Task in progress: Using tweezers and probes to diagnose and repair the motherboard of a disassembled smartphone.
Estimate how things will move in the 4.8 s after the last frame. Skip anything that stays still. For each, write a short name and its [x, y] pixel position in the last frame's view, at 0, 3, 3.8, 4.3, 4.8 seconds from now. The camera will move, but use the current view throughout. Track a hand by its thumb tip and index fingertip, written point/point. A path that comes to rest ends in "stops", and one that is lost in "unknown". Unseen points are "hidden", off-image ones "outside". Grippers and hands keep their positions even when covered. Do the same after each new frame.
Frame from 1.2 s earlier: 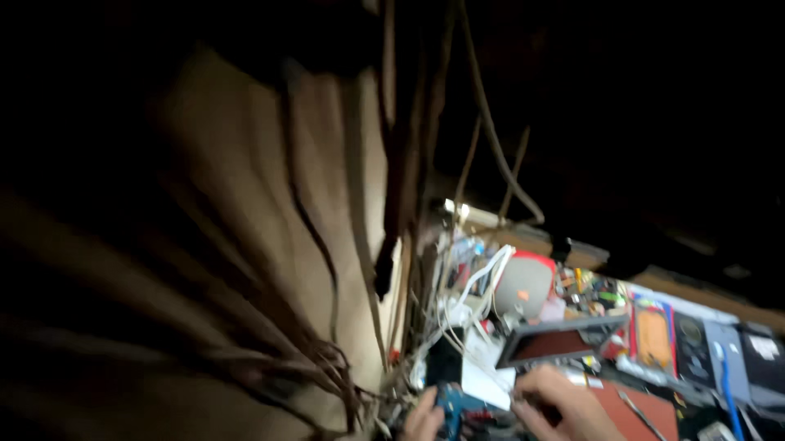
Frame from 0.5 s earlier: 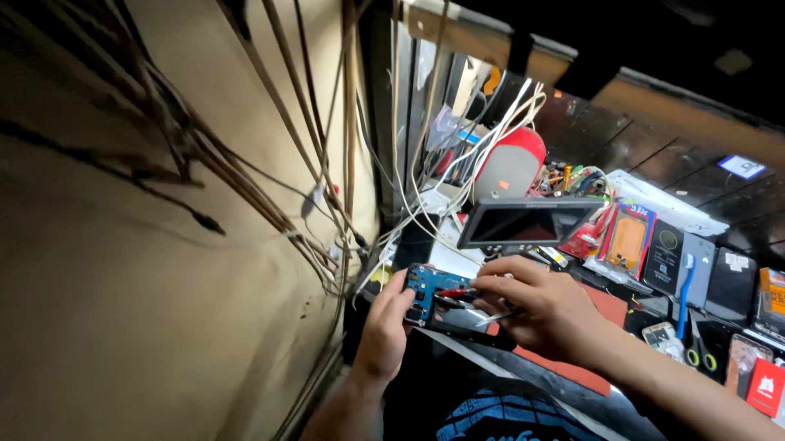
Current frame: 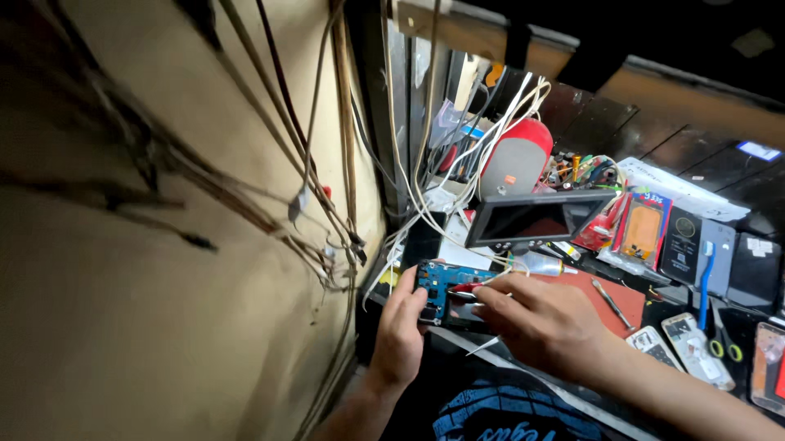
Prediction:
disassembled smartphone with blue motherboard: [454, 296] hidden hidden [427, 249] [428, 250]
metal tweezers: [491, 342] hidden hidden [442, 277] [444, 280]
red and black alligator clip leads: [466, 289] hidden hidden hidden [434, 251]

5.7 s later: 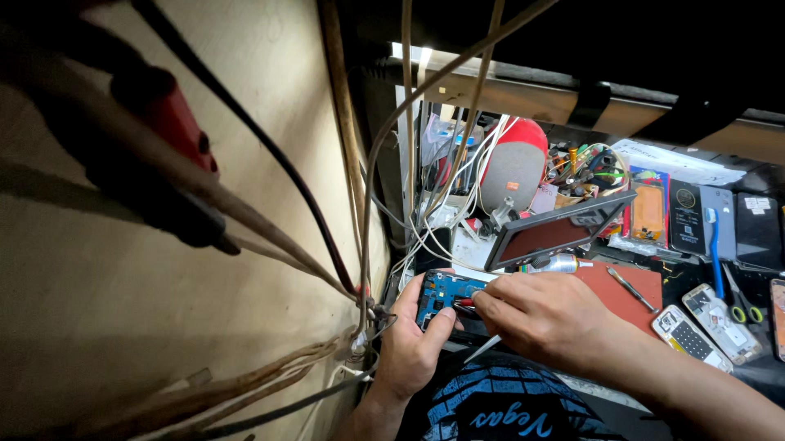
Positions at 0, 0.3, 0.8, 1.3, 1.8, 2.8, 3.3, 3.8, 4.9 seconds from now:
metal tweezers: [491, 342] [490, 344] [494, 345] [493, 349] [494, 343] [511, 322] [520, 311] [518, 315] [516, 316]
red and black alligator clip leads: [465, 304] [464, 303] [467, 303] [466, 305] [465, 303] [467, 292] [470, 288] [467, 284] [465, 290]
right hand: [482, 311]/[482, 304] [481, 312]/[480, 303] [484, 313]/[483, 301] [487, 319]/[480, 303] [487, 311]/[478, 294] [509, 321]/[478, 288] [498, 309]/[485, 306] [499, 309]/[492, 282] [484, 320]/[481, 312]

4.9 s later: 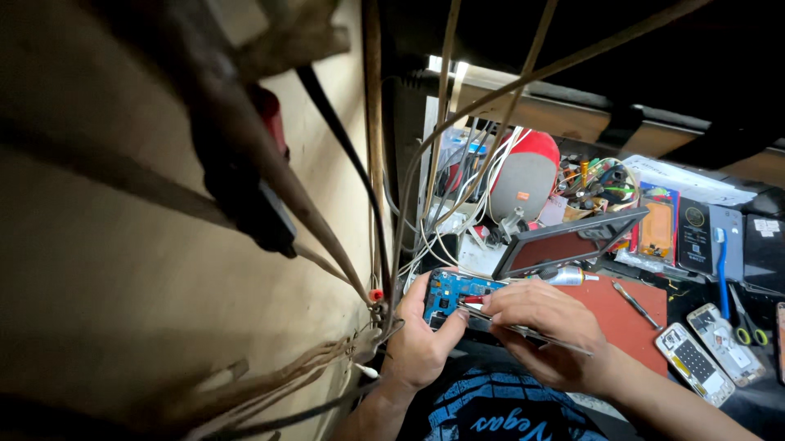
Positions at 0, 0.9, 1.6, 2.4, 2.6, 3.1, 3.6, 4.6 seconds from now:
metal tweezers: [527, 331] [528, 345] [515, 344] [517, 338] [518, 336] [519, 336] [527, 339] [525, 342]
left hand: [465, 308]/[459, 273] [459, 306]/[454, 271] [431, 294]/[452, 272] [432, 294]/[451, 272] [433, 295]/[454, 270] [433, 293]/[448, 269] [438, 296]/[463, 274] [431, 293]/[442, 268]
right hand: [495, 333]/[492, 324] [508, 340]/[505, 337] [490, 345]/[489, 337] [492, 340]/[493, 335] [495, 339]/[494, 334] [498, 337]/[494, 336] [505, 339]/[501, 338] [503, 344]/[500, 341]

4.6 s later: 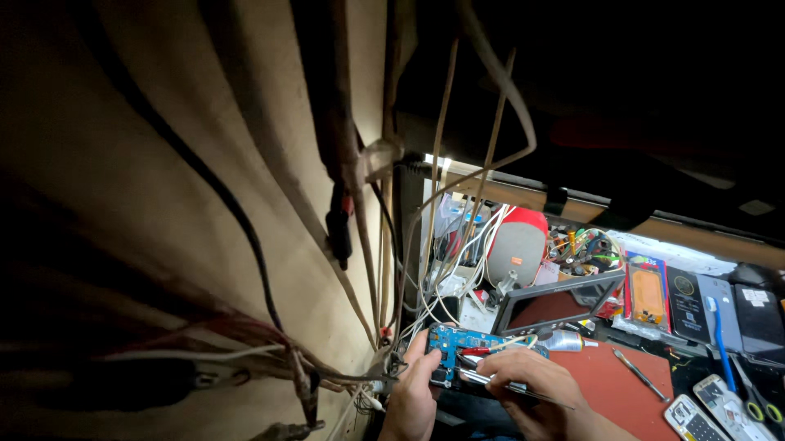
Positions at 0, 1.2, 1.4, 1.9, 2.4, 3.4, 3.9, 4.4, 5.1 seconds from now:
left hand: [430, 345]/[441, 324] [429, 347]/[428, 330] stops

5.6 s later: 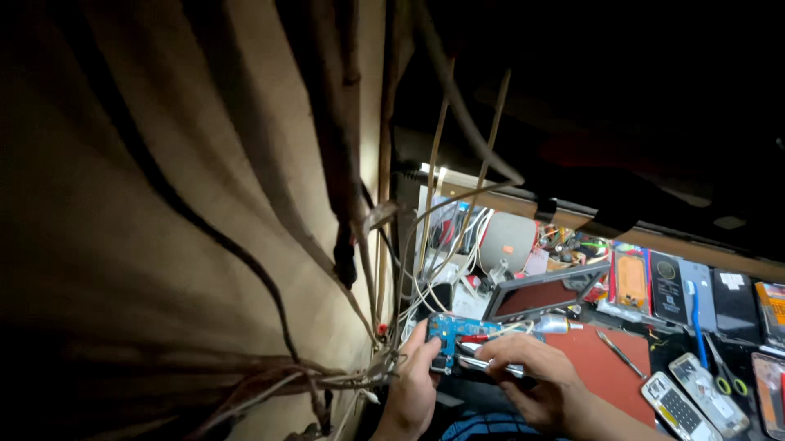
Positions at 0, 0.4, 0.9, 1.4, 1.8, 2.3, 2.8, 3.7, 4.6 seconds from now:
metal tweezers: [514, 371] [512, 370] [508, 373] [509, 373] [509, 373] [507, 372] [558, 372] [500, 362] [468, 384]
left hand: [436, 338]/[454, 316] [437, 334]/[446, 312] [431, 337]/[429, 320] [431, 334]/[432, 317] [431, 335]/[427, 321] [430, 333]/[424, 322] [437, 337]/[454, 321] [435, 356]/[432, 328] [444, 369]/[439, 345]
right hand: [497, 373]/[490, 369] [493, 373]/[492, 373] [491, 370]/[488, 372] [493, 372]/[491, 374] [493, 375]/[489, 370] [492, 376]/[485, 371] [544, 368]/[521, 376] [484, 366]/[469, 347] [469, 359]/[471, 347]

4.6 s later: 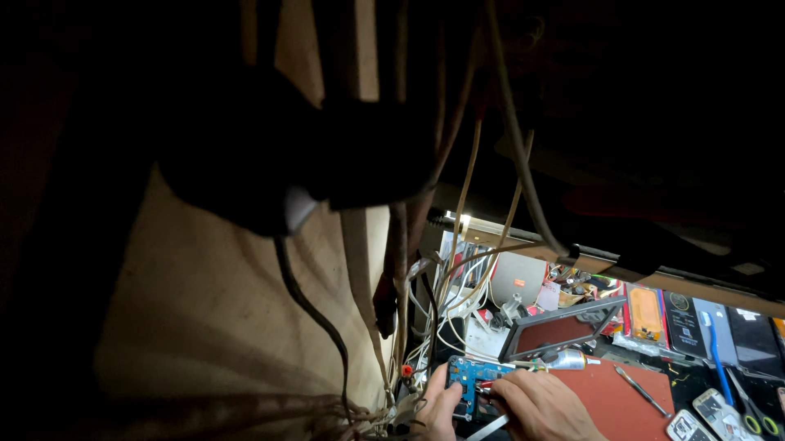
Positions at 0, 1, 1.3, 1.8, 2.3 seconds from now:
disassembled smartphone with blue motherboard: [486, 390] [494, 393] [503, 402] [541, 431] outside
metal tweezers: [491, 428] [529, 419] [523, 422] outside outside
red and black alligator clip leads: [486, 386] [504, 387] [510, 396] [541, 426] hidden
left hand: [466, 411]/[460, 386] [469, 385]/[484, 370] [481, 396]/[494, 383] [519, 426]/[516, 400] outside
right hand: [490, 400]/[492, 387] [538, 400]/[526, 386] [529, 408]/[518, 386] [562, 433]/[553, 426] [553, 428]/[543, 419]

